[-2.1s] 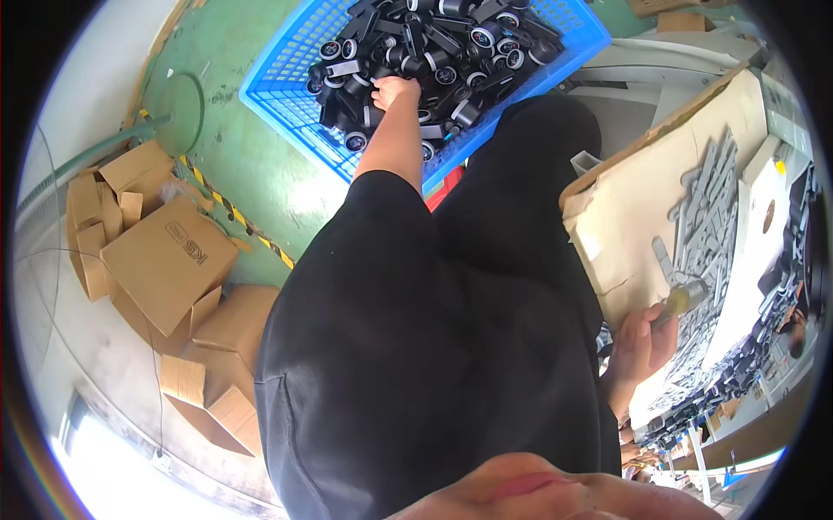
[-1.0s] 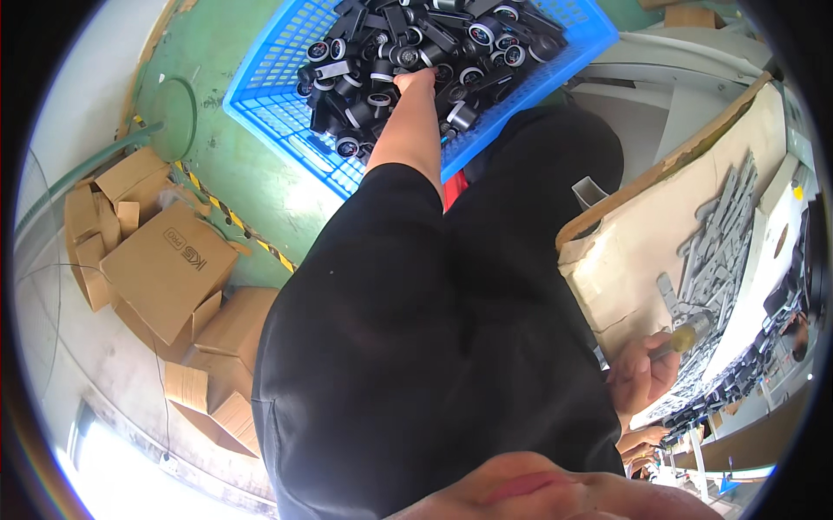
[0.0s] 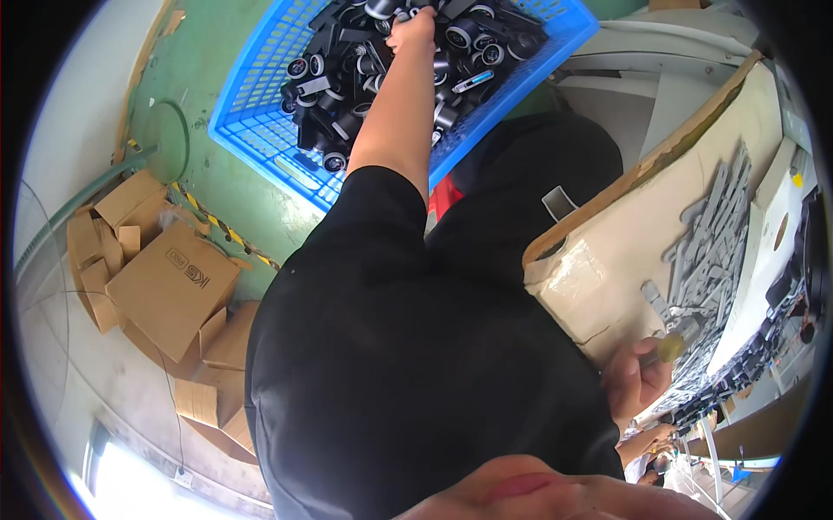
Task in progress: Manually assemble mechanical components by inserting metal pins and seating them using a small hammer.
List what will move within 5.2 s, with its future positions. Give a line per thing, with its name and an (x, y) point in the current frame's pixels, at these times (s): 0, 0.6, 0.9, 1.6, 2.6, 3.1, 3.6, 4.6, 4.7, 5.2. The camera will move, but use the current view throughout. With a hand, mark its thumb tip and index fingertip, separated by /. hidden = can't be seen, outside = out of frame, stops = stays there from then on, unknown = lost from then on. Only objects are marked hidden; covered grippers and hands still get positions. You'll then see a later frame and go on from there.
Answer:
bunch of black handheld fans: (400, 13) (408, 9) (400, 18) (407, 39) (413, 25) (423, 32) (426, 61) (424, 18) (436, 22) (432, 17)
left hand: (435, 16)/(400, 27) (435, 6)/(412, 22) (437, 28)/(416, 34) (440, 57)/(422, 63) (453, 3)/(396, 21) (450, 43)/(419, 38) (461, 92)/(437, 70) (460, 47)/(454, 33) (455, 55)/(449, 43) (453, 44)/(433, 17)

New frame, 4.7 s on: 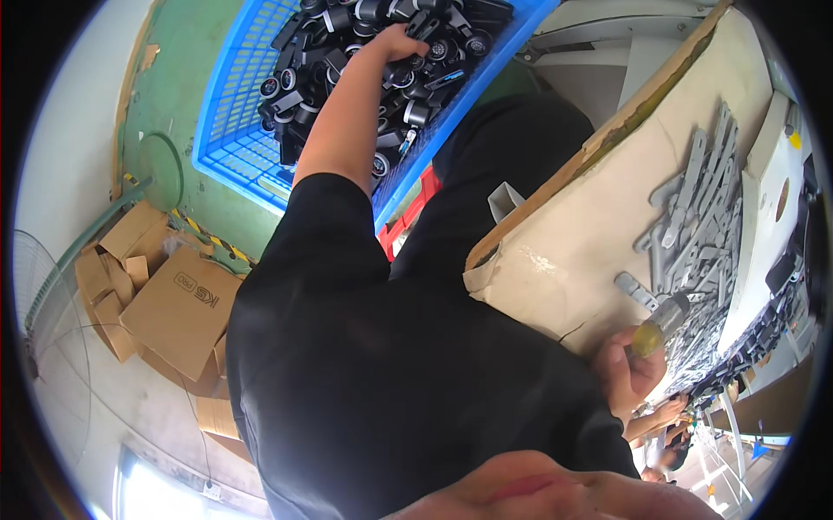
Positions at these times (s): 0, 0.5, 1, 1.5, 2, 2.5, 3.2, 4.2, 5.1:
small yellow-tipped mallet: (640, 347) (639, 344) (640, 343) (636, 346) (638, 344) (640, 343) (624, 309) (648, 382) (633, 373)
bunch of black handheld fans: (402, 22) (396, 19) (421, 10) (437, 12) (436, 8) (447, 8) (358, 28) (782, 212) (790, 237)
left hand: (425, 53)/(419, 41) (420, 42)/(398, 18) (453, 21)/(451, 11) (475, 29)/(447, 8) (470, 21)/(438, 16) (477, 22)/(462, 21) (403, 51)/(386, 43) (766, 203)/(780, 192) (673, 382)/(709, 389)
right hand: (614, 346)/(621, 335) (613, 345)/(619, 332) (614, 347)/(626, 331) (610, 346)/(624, 331) (609, 349)/(616, 335) (611, 348)/(621, 330) (591, 321)/(597, 315) (636, 363)/(636, 367) (628, 361)/(635, 358)

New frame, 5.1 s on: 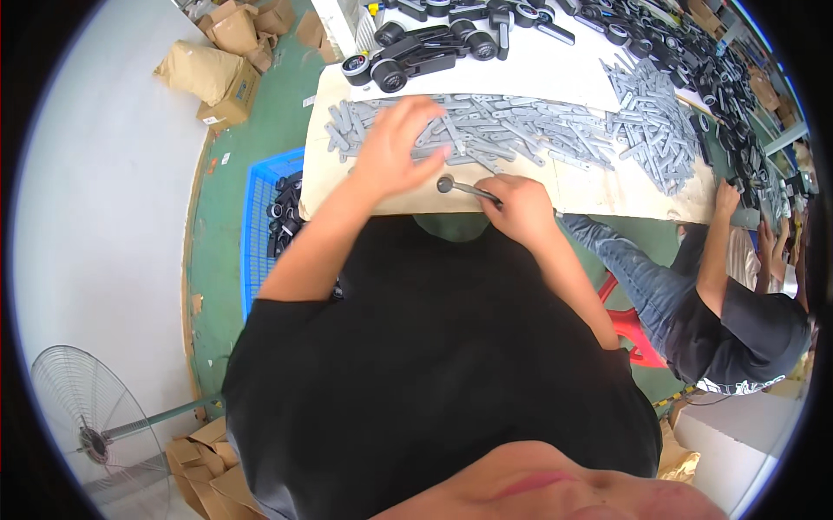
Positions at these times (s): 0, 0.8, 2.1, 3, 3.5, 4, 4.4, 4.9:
small yellow-tipped mallet: (476, 191) (468, 193) (468, 193) (506, 181) (508, 187) (529, 156) (539, 157) (538, 156)
black handheld fan with round head: (409, 69) (409, 69) (409, 69) (409, 69) (409, 69) (409, 69) (412, 70) (438, 159)
left hand: (445, 149)/(440, 114) (440, 203)/(439, 188) (440, 206)/(441, 176) (437, 196)/(424, 169) (463, 210)/(465, 184) (461, 189)/(462, 170) (414, 81)/(393, 50) (420, 179)/(421, 147)
right hand: (482, 197)/(481, 190) (511, 38)/(560, 12) (468, 64)/(459, 55) (501, 195)/(504, 197) (520, 196)/(518, 187) (528, 165)/(529, 163) (545, 162)/(533, 172) (530, 169)/(529, 165)

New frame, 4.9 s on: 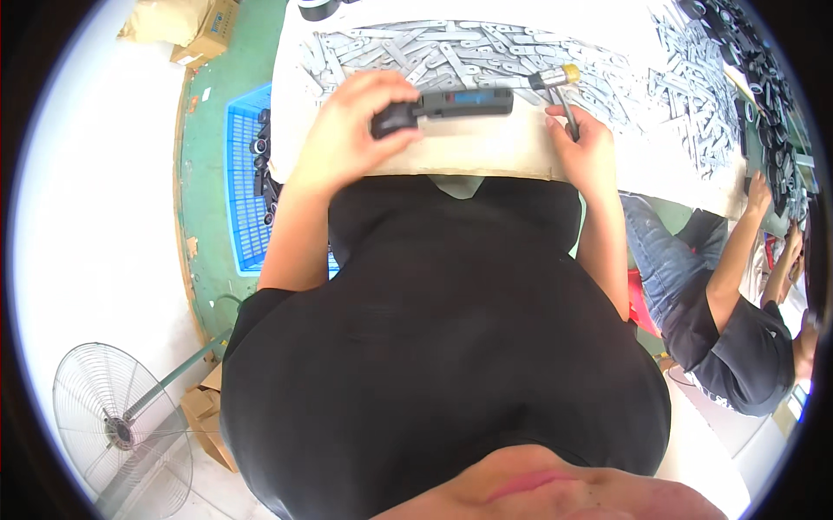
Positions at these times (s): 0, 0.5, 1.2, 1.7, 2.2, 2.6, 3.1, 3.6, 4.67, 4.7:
small yellow-tipped mallet: (565, 108) (540, 74) (541, 106) (523, 114) (525, 122) (524, 121) (557, 151) (565, 165) (555, 130) (555, 129)
black handheld fan with round head: (437, 107) (444, 150) (462, 133) (460, 141) (475, 138) (461, 134) (460, 137) (462, 137) stops
gray cover strip: hidden hidden (492, 128) (482, 135) (490, 136) (501, 137) (506, 139) (507, 139) (513, 160) (510, 158)
left hand: (413, 133)/(413, 94) (437, 165)/(443, 131) (479, 148)/(466, 104) (479, 152)/(463, 127) (482, 155)/(468, 137) (501, 149)/(497, 129) (496, 146)/(490, 140) (498, 146)/(491, 144) (511, 167)/(516, 154) (510, 170)/(518, 159)
right hand: (552, 123)/(552, 116) (540, 92)/(548, 81) (526, 121)/(521, 130) (509, 130)/(512, 130) (506, 136)/(512, 133) (505, 134)/(507, 128) (558, 171)/(545, 141) (571, 194)/(561, 154) (542, 140)/(532, 127) (542, 140)/(532, 127)

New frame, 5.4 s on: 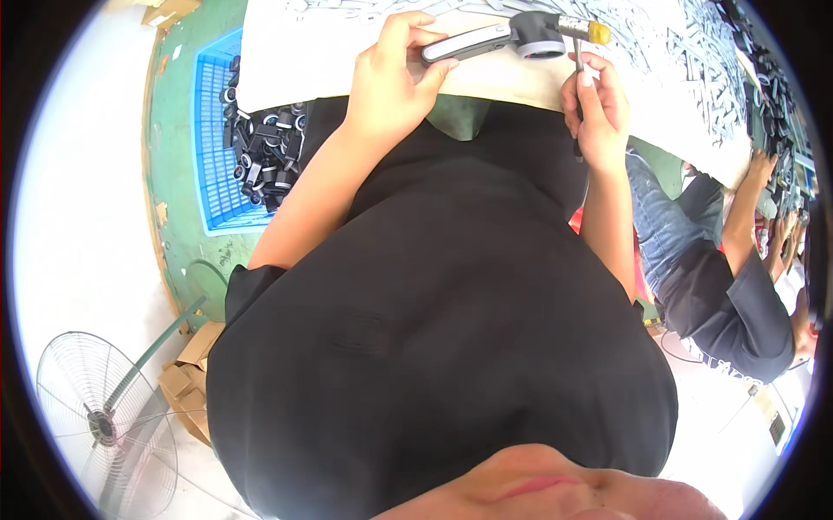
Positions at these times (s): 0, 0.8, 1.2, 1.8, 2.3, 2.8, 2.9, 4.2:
small yellow-tipped mallet: (579, 69) (533, 54) (529, 60) (545, 49) (556, 56) (609, 34) (552, 44) (636, 41)
gray cover strip: (465, 42) (462, 41) (464, 40) (472, 38) (477, 33) (483, 34) (480, 35) (471, 45)
left hand: (452, 60)/(428, 24) (456, 57)/(439, 22) (461, 59)/(443, 19) (465, 57)/(448, 13) (456, 58)/(458, 41) (459, 56)/(462, 41) (458, 56)/(461, 40) (458, 69)/(454, 49)
right hand: (581, 72)/(564, 51) (529, 77)/(509, 32) (546, 86)/(528, 46) (549, 68)/(532, 27) (560, 75)/(551, 41) (595, 62)/(602, 18) (559, 62)/(546, 23) (622, 43)/(618, 22)

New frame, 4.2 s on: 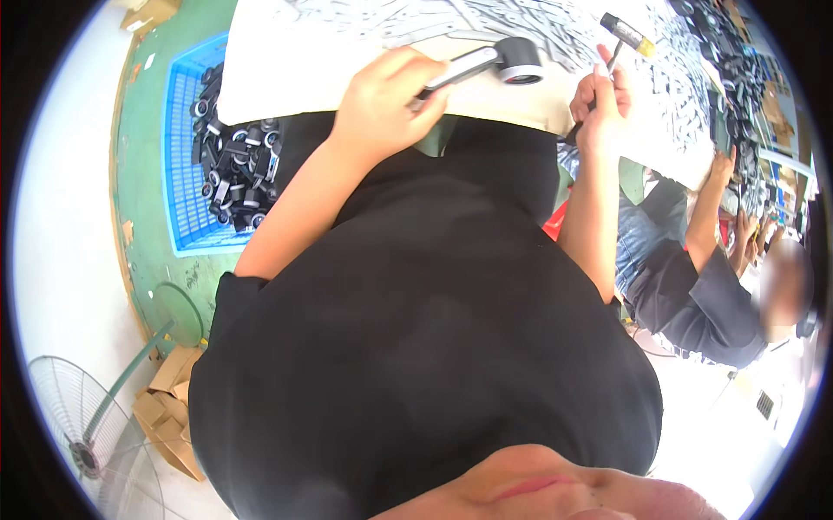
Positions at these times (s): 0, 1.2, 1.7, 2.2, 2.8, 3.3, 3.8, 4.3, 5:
small yellow-tipped mallet: (610, 65) (556, 91) (562, 98) (567, 92) (571, 89) (572, 91) (563, 87) (601, 94) (569, 79)
black handheld fan with round head: hidden (476, 90) (466, 93) (466, 90) (468, 86) (469, 86) (465, 83) (507, 94) (474, 88)
gray cover strip: hidden hidden hidden hidden hidden hidden (308, 19) (536, 89) (507, 84)
left hand: (445, 90)/(443, 70) (481, 107)/(478, 81) (316, 41)/(332, 19) (311, 61)/(317, 48) (309, 23)/(304, 15) (314, 23)/(313, 14) (325, 17)/(325, 9) (516, 98)/(517, 82) (488, 99)/(486, 72)
right hand: (598, 67)/(595, 47) (525, 106)/(529, 80) (528, 112)/(532, 91) (543, 99)/(540, 85) (548, 93)/(544, 82) (549, 95)/(545, 84) (530, 102)/(534, 79) (570, 89)/(554, 78) (539, 82)/(535, 87)

